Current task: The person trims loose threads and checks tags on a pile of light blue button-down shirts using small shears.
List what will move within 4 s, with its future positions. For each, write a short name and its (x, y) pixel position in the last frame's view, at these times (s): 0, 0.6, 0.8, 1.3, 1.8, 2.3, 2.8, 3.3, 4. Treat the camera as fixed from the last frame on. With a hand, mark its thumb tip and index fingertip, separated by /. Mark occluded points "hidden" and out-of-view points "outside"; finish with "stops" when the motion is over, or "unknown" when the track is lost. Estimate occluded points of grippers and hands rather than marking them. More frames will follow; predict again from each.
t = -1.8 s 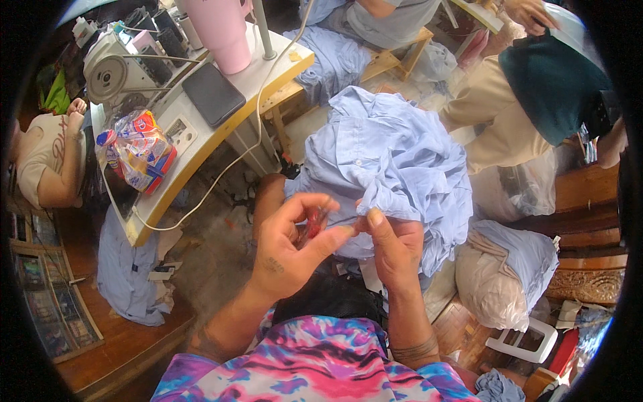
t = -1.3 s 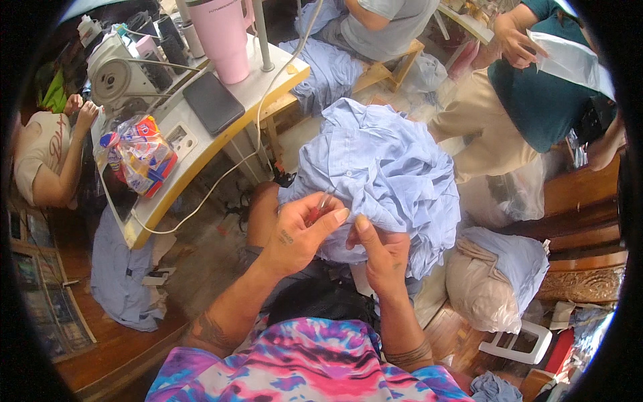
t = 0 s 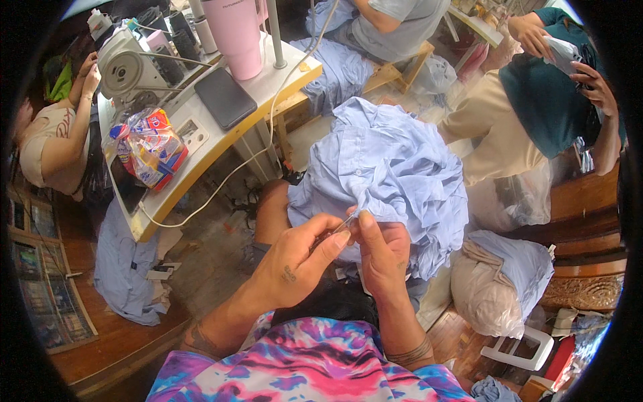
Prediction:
small red thread snips: (337, 230) (336, 227) (335, 226) (334, 225) (331, 223) (322, 206) (323, 221) (325, 218) (322, 225)
left hand: (343, 237)/(344, 235) (337, 236)/(345, 232) (338, 234)/(344, 232) (338, 233)/(343, 233) (328, 230)/(336, 235) (341, 211)/(340, 217) (346, 226)/(343, 213) (344, 218)/(342, 215) (334, 224)/(343, 224)
right hand: (367, 215)/(354, 212) (367, 212)/(355, 207) (364, 212)/(352, 208) (358, 217)/(350, 209) (352, 219)/(345, 209) (364, 219)/(355, 214) (362, 223)/(359, 213) (359, 223)/(357, 213) (360, 218)/(351, 218)

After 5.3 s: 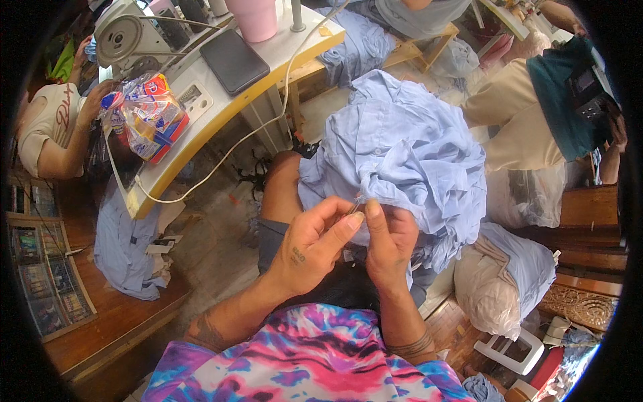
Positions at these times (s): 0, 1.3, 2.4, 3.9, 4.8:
small red thread snips: (351, 211) (327, 214) (376, 209) (349, 219) (367, 206)
light blue button-down shirt with hang tag: (387, 159) (405, 174) (437, 184) (444, 205) (459, 198)
left hand: (356, 218)/(360, 223) (351, 218)/(343, 226) (388, 220)/(388, 202) (370, 223)/(370, 219) (384, 214)/(380, 221)
right hand: (372, 205)/(368, 198) (378, 211)/(372, 210) (453, 214)/(459, 204) (378, 251)/(385, 228) (390, 268)/(399, 252)

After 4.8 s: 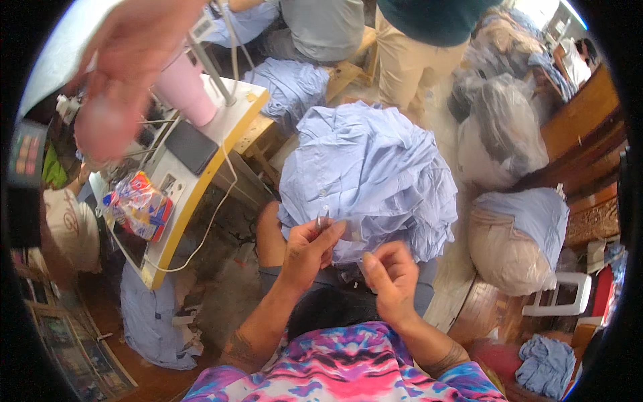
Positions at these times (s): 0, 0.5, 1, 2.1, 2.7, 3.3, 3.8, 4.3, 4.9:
small red thread snips: (320, 225) (322, 220) (320, 154) (157, 139) (320, 198) (321, 226) (334, 246) (354, 266) (355, 262)
light blue button-down shirt with hang tag: (357, 186) (376, 172) (383, 180) (410, 112) (358, 186) (373, 187) (369, 188) (363, 194) (361, 195)
left hand: (336, 226)/(338, 233) (350, 220)/(344, 215) (352, 162)/(346, 160) (218, 135)/(222, 133) (323, 207)/(322, 194) (344, 227)/(338, 223) (344, 254)/(353, 247) (343, 270)/(360, 273) (344, 266)/(361, 272)
right hand: (352, 267)/(358, 252) (361, 245)/(366, 240) (373, 230)/(392, 227) outside (383, 212)/(389, 195) (351, 267)/(339, 260) (377, 243)/(358, 246) (378, 245)/(367, 249) (375, 243)/(366, 249)

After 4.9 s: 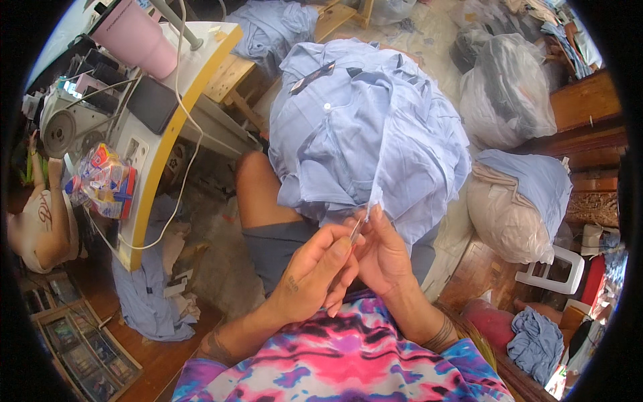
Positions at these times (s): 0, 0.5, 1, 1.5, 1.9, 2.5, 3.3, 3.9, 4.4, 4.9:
small red thread snips: (355, 232) (349, 227) (343, 228) (349, 229) (335, 219) (327, 187) (358, 231) (357, 224) (359, 218) (357, 217)
left hand: (341, 239)/(361, 243) (335, 235)/(355, 240) (327, 229)/(350, 240) (334, 232)/(354, 243) (320, 222)/(341, 227) (348, 192)/(341, 187) (347, 236)/(366, 250) (344, 227)/(367, 248) (349, 225)/(355, 230) (349, 222)/(354, 221)
right hand: (380, 207)/(368, 213) (365, 219)/(359, 212) (354, 224)/(353, 212) (358, 229)/(353, 195) (370, 221)/(348, 202) (372, 198)/(341, 190) (381, 218)/(368, 214) (380, 214)/(364, 213) (371, 218)/(360, 210) (367, 219)/(359, 217)

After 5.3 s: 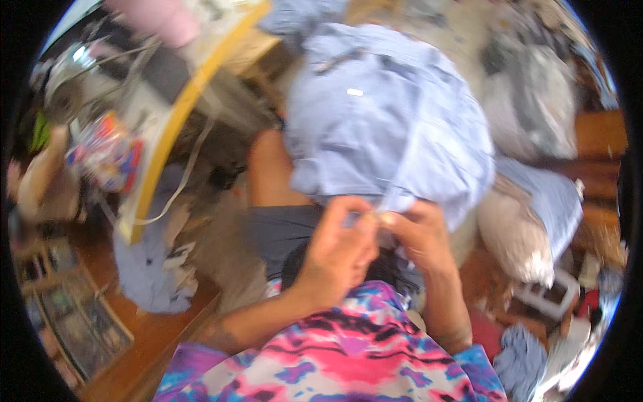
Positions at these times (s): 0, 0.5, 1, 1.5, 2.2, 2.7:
small red thread snips: (381, 215) (381, 212) (381, 210) (368, 216) (370, 214) (368, 208)
light blue button-down shirt with hang tag: (387, 136) (387, 129) (400, 135) stops
left hand: (369, 219)/(374, 212) (378, 221)/(380, 214) (364, 213)/(369, 218) (355, 209)/(363, 215) (359, 210)/(367, 220) (361, 214)/(363, 218)
right hand: (386, 218)/(379, 215) (403, 212)/(389, 208) (388, 205)/(381, 199) (376, 209)/(374, 202) (382, 204)/(376, 196) (374, 206)/(368, 199)

